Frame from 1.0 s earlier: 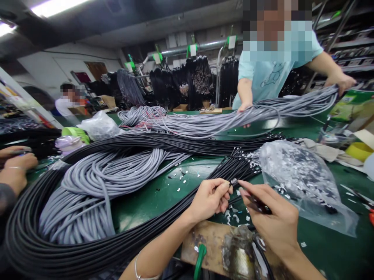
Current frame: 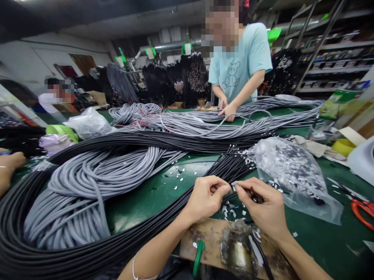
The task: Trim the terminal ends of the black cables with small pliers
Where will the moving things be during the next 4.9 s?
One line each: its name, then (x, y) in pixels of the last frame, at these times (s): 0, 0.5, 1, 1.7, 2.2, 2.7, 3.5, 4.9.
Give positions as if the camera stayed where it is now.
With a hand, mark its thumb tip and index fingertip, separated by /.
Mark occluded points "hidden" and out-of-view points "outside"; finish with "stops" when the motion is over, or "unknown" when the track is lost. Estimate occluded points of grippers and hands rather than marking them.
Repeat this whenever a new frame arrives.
small dark pliers: (255, 195) (258, 189) (257, 189) (256, 188) (256, 187) (254, 186) (259, 182) (259, 189)
left hand: (231, 187)/(230, 193) (236, 181)/(231, 194) (236, 183)/(230, 196) (237, 183)/(230, 196) (236, 183)/(230, 197) (233, 180)/(231, 176) (236, 184)/(233, 188) (235, 188)/(233, 198)

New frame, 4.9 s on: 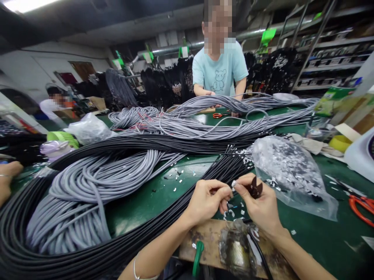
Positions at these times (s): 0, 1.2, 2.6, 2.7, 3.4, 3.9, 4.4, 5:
small dark pliers: (255, 188) (258, 188) (253, 185) (253, 185) (251, 194) (239, 185) stops
black cable with stripped end: (231, 186) (227, 185) (227, 182) (227, 184) (225, 184) (224, 180) stops
left hand: (233, 188)/(231, 197) (225, 188)/(225, 185) (223, 185)/(226, 188) (225, 187)/(227, 188) (220, 181)/(224, 192) (222, 181)/(225, 192) (225, 180)/(226, 193) (226, 181)/(227, 191)
right hand: (236, 182)/(237, 190) (236, 183)/(239, 188) (235, 181)/(231, 181) (234, 181)/(233, 181) (234, 187)/(235, 182) (233, 184)/(234, 176) stops

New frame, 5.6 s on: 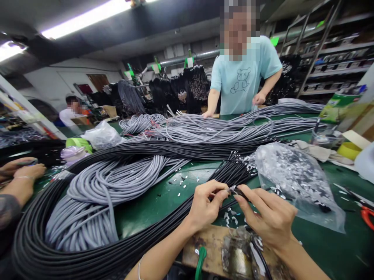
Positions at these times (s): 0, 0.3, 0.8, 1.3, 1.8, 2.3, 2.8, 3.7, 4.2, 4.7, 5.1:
small dark pliers: (245, 197) (258, 194) (256, 195) (253, 201) (253, 200) (261, 195) (241, 209) (268, 187) (253, 199) (256, 200) (259, 199)
left hand: (227, 190)/(229, 197) (227, 189)/(228, 195) (232, 189)/(231, 196) (227, 190)/(226, 191) (226, 190)/(227, 192) (234, 190)/(237, 202) (224, 195)/(226, 200) (229, 188)/(231, 195) (232, 188)/(229, 203) (233, 189)/(231, 202) (230, 192)/(235, 192)
right hand: (238, 196)/(238, 188) (241, 190)/(239, 179) (239, 188)/(236, 185) (237, 193)/(234, 190) (236, 191)/(234, 189) (240, 190)/(240, 191) (236, 200)/(233, 201) (251, 182)/(250, 175) (237, 194)/(231, 193) (238, 193)/(236, 195) (241, 192)/(237, 189)

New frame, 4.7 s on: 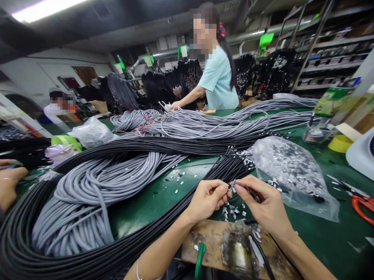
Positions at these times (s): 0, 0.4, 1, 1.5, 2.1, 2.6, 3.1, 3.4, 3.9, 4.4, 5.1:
small dark pliers: (254, 194) (258, 193) (257, 197) (256, 189) (254, 196) (251, 196) (250, 196) (249, 197) (262, 194) (260, 184) (250, 201)
left hand: (232, 184)/(229, 197) (229, 187)/(234, 187) (230, 188)/(234, 183) (230, 186)/(230, 195) (231, 185)/(229, 194) (231, 187)/(229, 194) (229, 188)/(231, 195) (229, 191)/(227, 195) (224, 186)/(224, 191) (229, 189)/(229, 194) (233, 190)/(225, 196)
right hand: (237, 188)/(234, 189) (240, 186)/(236, 184) (239, 188)/(237, 187) (239, 185)/(234, 178) (237, 189)/(235, 187) (233, 191)/(233, 193) (234, 191)/(232, 194) (236, 193)/(234, 198) (241, 188)/(238, 190) (238, 185)/(237, 188) (239, 193)/(233, 191)

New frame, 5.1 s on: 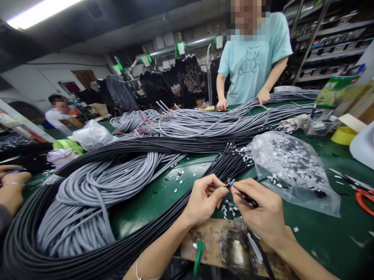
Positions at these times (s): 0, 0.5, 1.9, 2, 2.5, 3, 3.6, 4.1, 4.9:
small dark pliers: (248, 199) (254, 192) (254, 185) (259, 186) (254, 188) (245, 196) (254, 192) (240, 184) (240, 184)
left hand: (230, 188)/(223, 194) (230, 189)/(227, 190) (227, 188)/(227, 192) (227, 188)/(229, 191) (227, 186)/(222, 191) (223, 188)/(224, 193) (224, 184)/(228, 188) (221, 182)/(224, 185) (221, 183)/(222, 186)
right hand: (236, 191)/(230, 189) (234, 186)/(235, 192) (238, 182)/(238, 186) (235, 183)/(236, 189) (237, 180)/(238, 177) (236, 192)/(231, 187) (238, 187)/(236, 181) (236, 184)/(237, 179) (234, 184)/(237, 176)

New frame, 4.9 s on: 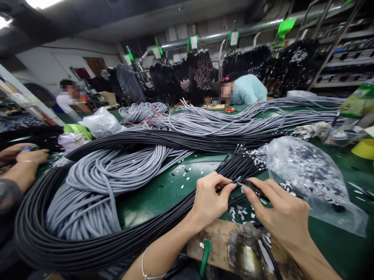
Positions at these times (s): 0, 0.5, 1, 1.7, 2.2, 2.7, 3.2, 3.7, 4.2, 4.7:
small dark pliers: (252, 187) (249, 189) (258, 191) (265, 199) (254, 191) (250, 191) (250, 191) (267, 202) (276, 202) (271, 192)
black cable with stripped end: (235, 182) (234, 183) (235, 184) (242, 194) (236, 185) (236, 186) (236, 187) (239, 187) (240, 188) (245, 196)
left hand: (232, 184)/(233, 187) (230, 185)/(232, 189) (229, 185)/(233, 187) (240, 193)/(243, 200) (234, 186)/(237, 193) (234, 187)/(237, 191) (234, 187)/(237, 192) (240, 191)/(239, 193) (241, 186)/(237, 202) (246, 197)/(239, 214)
right hand: (246, 187)/(250, 179) (247, 188)/(248, 185) (250, 188)/(249, 183) (248, 194)/(240, 199) (253, 192)/(255, 185) (250, 194)/(253, 187) (249, 193)/(252, 186) (249, 193)/(245, 191) (256, 193)/(251, 198) (252, 190)/(250, 198)

